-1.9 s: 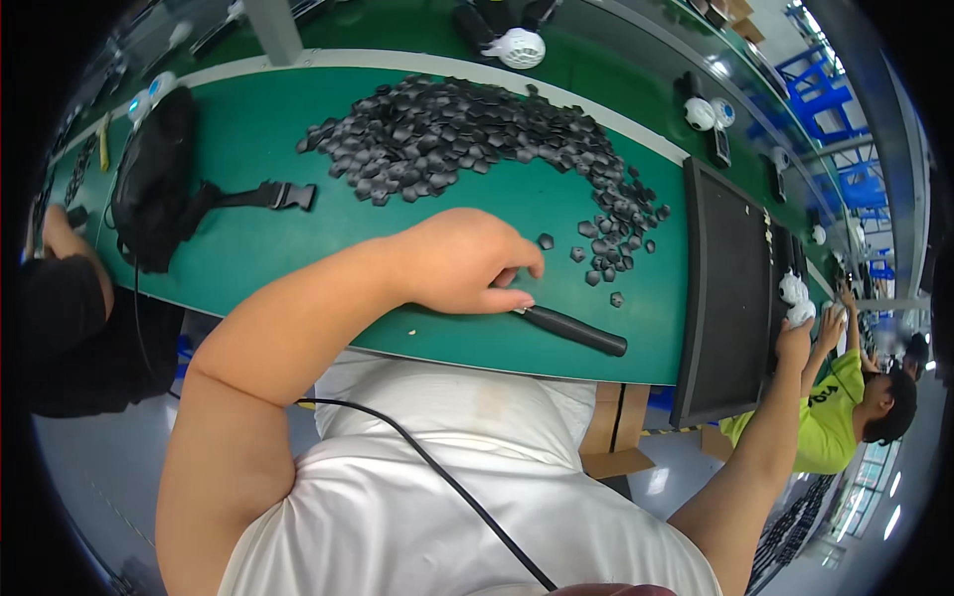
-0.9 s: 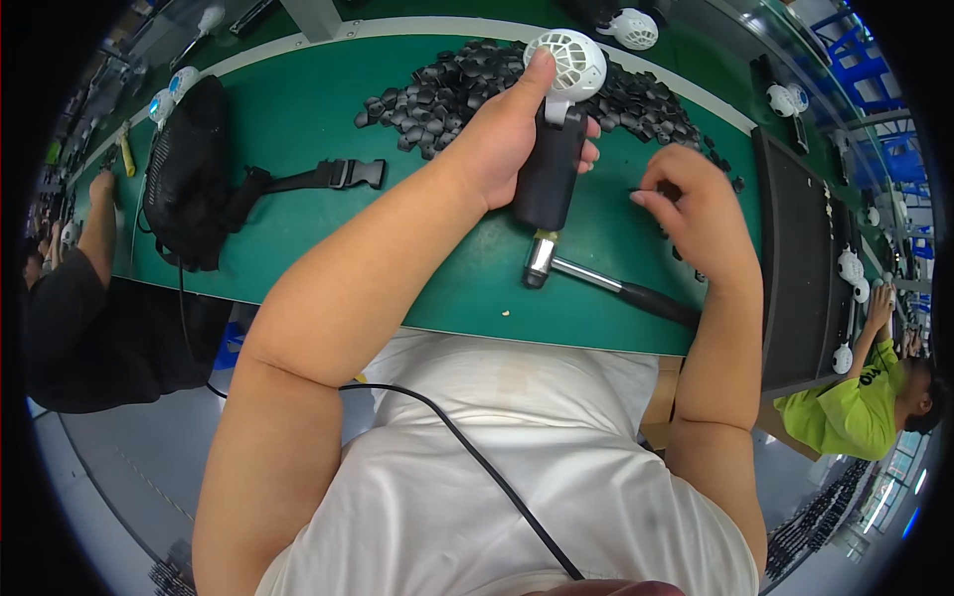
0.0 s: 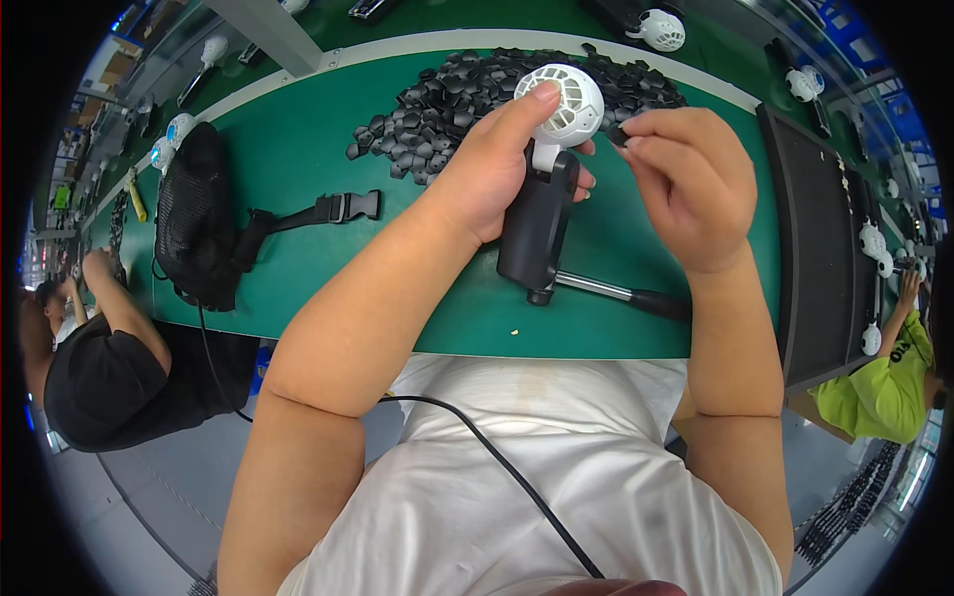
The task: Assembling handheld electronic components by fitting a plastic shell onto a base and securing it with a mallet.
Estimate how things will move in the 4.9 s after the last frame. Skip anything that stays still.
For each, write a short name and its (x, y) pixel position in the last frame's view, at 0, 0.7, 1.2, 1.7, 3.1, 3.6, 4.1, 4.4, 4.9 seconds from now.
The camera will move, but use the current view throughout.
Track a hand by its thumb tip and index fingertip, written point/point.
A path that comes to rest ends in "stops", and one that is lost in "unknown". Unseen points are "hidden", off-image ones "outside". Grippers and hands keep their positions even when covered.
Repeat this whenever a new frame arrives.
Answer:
small mallet with black grip: (619, 294) (619, 294) (619, 294) (619, 294) (710, 213) (808, 275) (653, 306) stops
black pentagon plastic piece: (617, 136) (594, 118) (594, 118) (592, 122) (539, 80) (575, 104) hidden hidden hidden
left hand: (548, 82)/(582, 111) (545, 84)/(580, 110) (551, 86)/(573, 101) (556, 92)/(573, 101) (488, 54)/(557, 95) (531, 66)/(582, 118) (584, 107)/(569, 106) (603, 139)/(574, 97) (590, 128)/(581, 98)
right hand: (633, 141)/(632, 140) (605, 124)/(610, 126) (593, 125)/(591, 130) (590, 122)/(566, 79) (715, 256)/(703, 224) (715, 238)/(691, 182) (679, 252)/(682, 245) (685, 227)/(686, 218) (677, 212)/(676, 204)

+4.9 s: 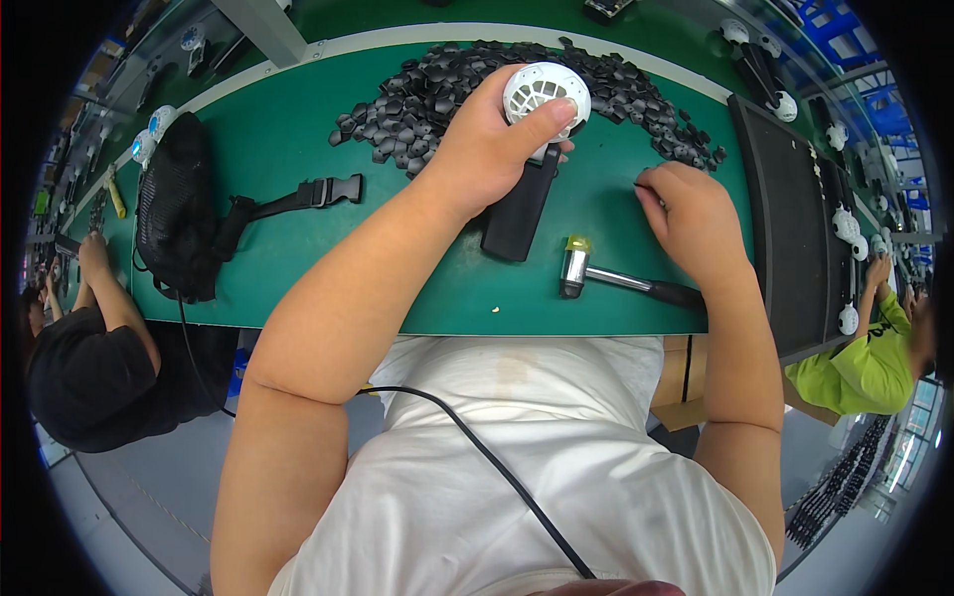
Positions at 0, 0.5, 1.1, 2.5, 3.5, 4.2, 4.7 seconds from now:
small mallet with black grip: (629, 282) (629, 282) (629, 282) (640, 172) (623, 274) stops
soccer-ball handheld fan with black handle: (534, 158) (536, 168) (522, 180) (522, 173) (537, 180) (533, 197) (536, 197)
black pentagon plastic piece: (642, 180) (617, 130) (582, 123) (563, 105) hidden hidden hidden
black pentagon plastic piece: hidden hidden hidden hidden (648, 184) (589, 161) (592, 156)
left hand: (566, 111)/(557, 86) (571, 129)/(562, 81) (579, 145)/(564, 98) (541, 76)/(552, 83) (574, 184)/(561, 112) (578, 199)/(562, 143) (585, 182)/(562, 141)
right hand: (651, 195)/(649, 187) (630, 141)/(634, 133) (601, 156)/(610, 147) (627, 187)/(617, 178) (653, 191)/(661, 188) (589, 159)/(594, 155) (612, 181)/(616, 160)

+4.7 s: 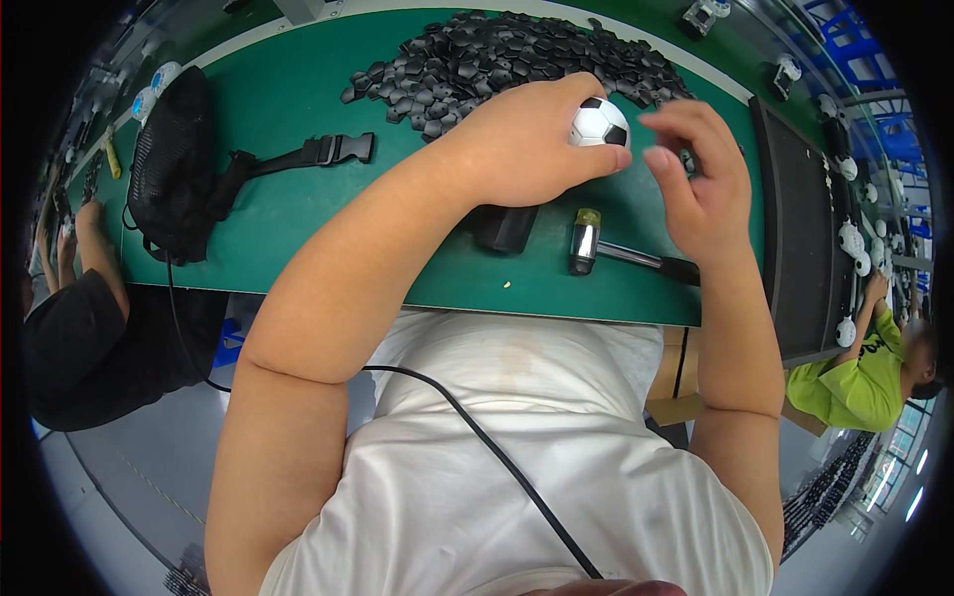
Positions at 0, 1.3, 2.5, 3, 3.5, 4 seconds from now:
small mallet with black grip: (641, 258) (709, 216) (654, 237) (644, 234) stops
soccer-ball handheld fan with black handle: (555, 171) (562, 180) (555, 284) (548, 11) (513, 14) (502, 13)
left hand: (607, 161)/(585, 117) (599, 184)/(602, 122) (548, 327)/(588, 239) (475, 6)/(536, 17) (504, 24)/(542, 33) (499, 22)/(525, 30)
right hand: (636, 162)/(643, 141) (692, 212)/(683, 179) (622, 209)/(627, 197) (671, 159)/(671, 153) (693, 161)/(687, 156) (615, 95)/(621, 79)

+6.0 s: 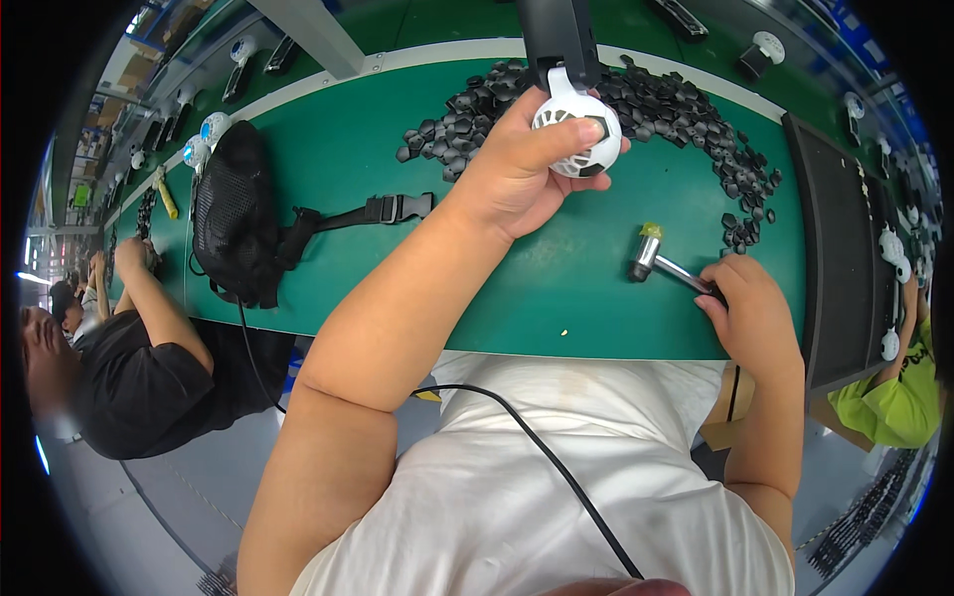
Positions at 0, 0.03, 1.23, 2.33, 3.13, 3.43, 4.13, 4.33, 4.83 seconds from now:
small mallet with black grip: (698, 283) (698, 282) (729, 103) (760, 185) (648, 267) stops
soccer-ball handheld fan with black handle: (563, 86) (562, 85) (611, 128) (583, 77) (680, 155) (627, 87) outside outside outside
black pentagon plastic piece: (595, 128) (593, 126) (626, 198) (605, 122) hidden hidden hidden hidden hidden
left hand: (592, 130)/(595, 98) (591, 130)/(595, 97) (623, 205)/(628, 153) (582, 105)/(599, 100) (642, 191)/(625, 142) (606, 115)/(620, 131) (601, 148)/(589, 93) (599, 174)/(604, 147) (585, 226)/(596, 204)
right hand: (710, 294)/(704, 270) (711, 294)/(706, 270) (689, 104)/(685, 100) (723, 225)/(705, 206) (710, 158)/(708, 99) (710, 79)/(700, 34) outside (776, 70)/(786, 49) (887, 227)/(899, 240)

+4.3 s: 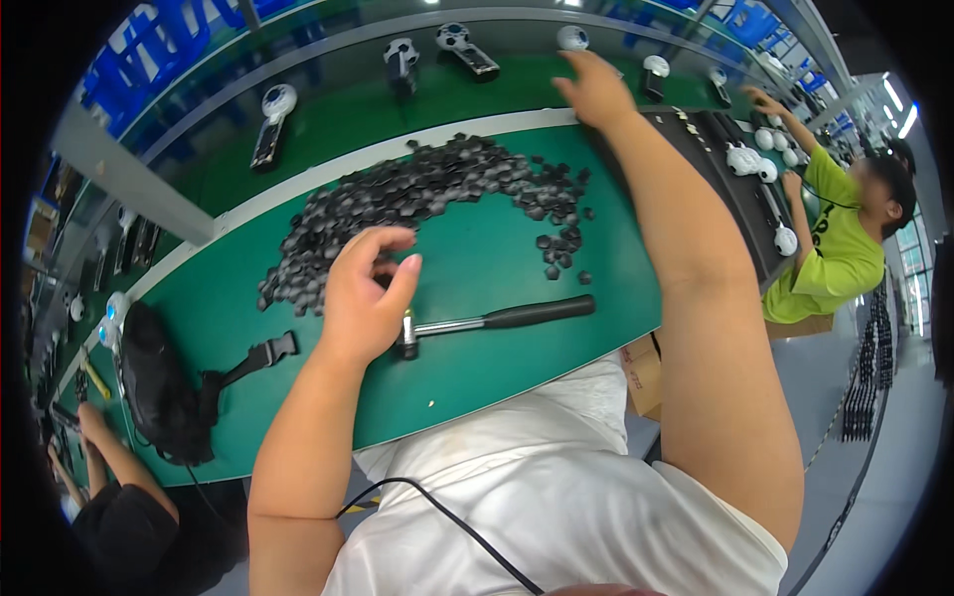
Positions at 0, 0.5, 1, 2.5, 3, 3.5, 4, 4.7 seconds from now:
pair of white-headed handheld fans: (733, 152) (733, 152) (734, 155) (606, 183) stops
white-headed handheld fan with black handle: hidden hidden hidden (694, 137) (639, 170) stops
soccer-ball handheld fan with blue center: (778, 223) (778, 223) (778, 223) (778, 223) (735, 224) (738, 202) (300, 339) (229, 311)
left hand: (412, 264)/(410, 238) (420, 310)/(423, 288) (397, 313)/(393, 286) (359, 309)/(355, 288) (367, 295)/(367, 281) (360, 297)/(361, 283) (340, 297)/(324, 228) (300, 244)/(312, 237)
right hand: (565, 80)/(570, 54) (734, 151)/(752, 154) (710, 158)/(725, 166) (691, 148)/(694, 135) (720, 220)/(733, 203) (731, 207)/(745, 199) (349, 227)/(358, 220) (383, 224)/(381, 216)

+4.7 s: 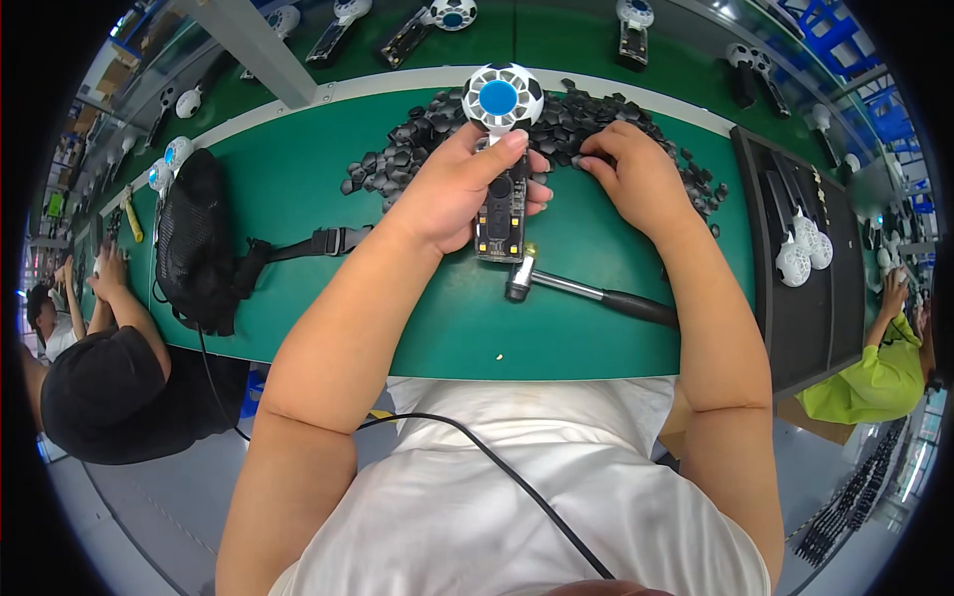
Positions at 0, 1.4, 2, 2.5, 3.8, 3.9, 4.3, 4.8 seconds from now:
small mallet with black grip: (593, 294) (593, 294) (593, 294) (593, 294) (593, 294) (621, 302) (751, 284) (610, 224)
soccer-ball handheld fan with blue center: (502, 161) (532, 214) (514, 213) (525, 216) (491, 199) (487, 194) (485, 209) (474, 220)
black pentagon plastic piece: (578, 159) (619, 165) (579, 173) (543, 174) (494, 127) (496, 117) (508, 126) (523, 141)
left hand: (520, 136)/(520, 137) (529, 137)/(557, 167) (507, 117)/(531, 123) (525, 137)/(527, 121) (487, 115)/(505, 115) (469, 104)/(497, 111) (455, 93)/(510, 118) (491, 95)/(526, 118)
right hand: (594, 163)/(593, 153) (623, 174)/(632, 175) (585, 178)/(583, 179) (548, 181)/(550, 188) (600, 273)/(598, 219) (633, 315)/(630, 281) (668, 259)/(648, 233) (624, 260)/(621, 249)

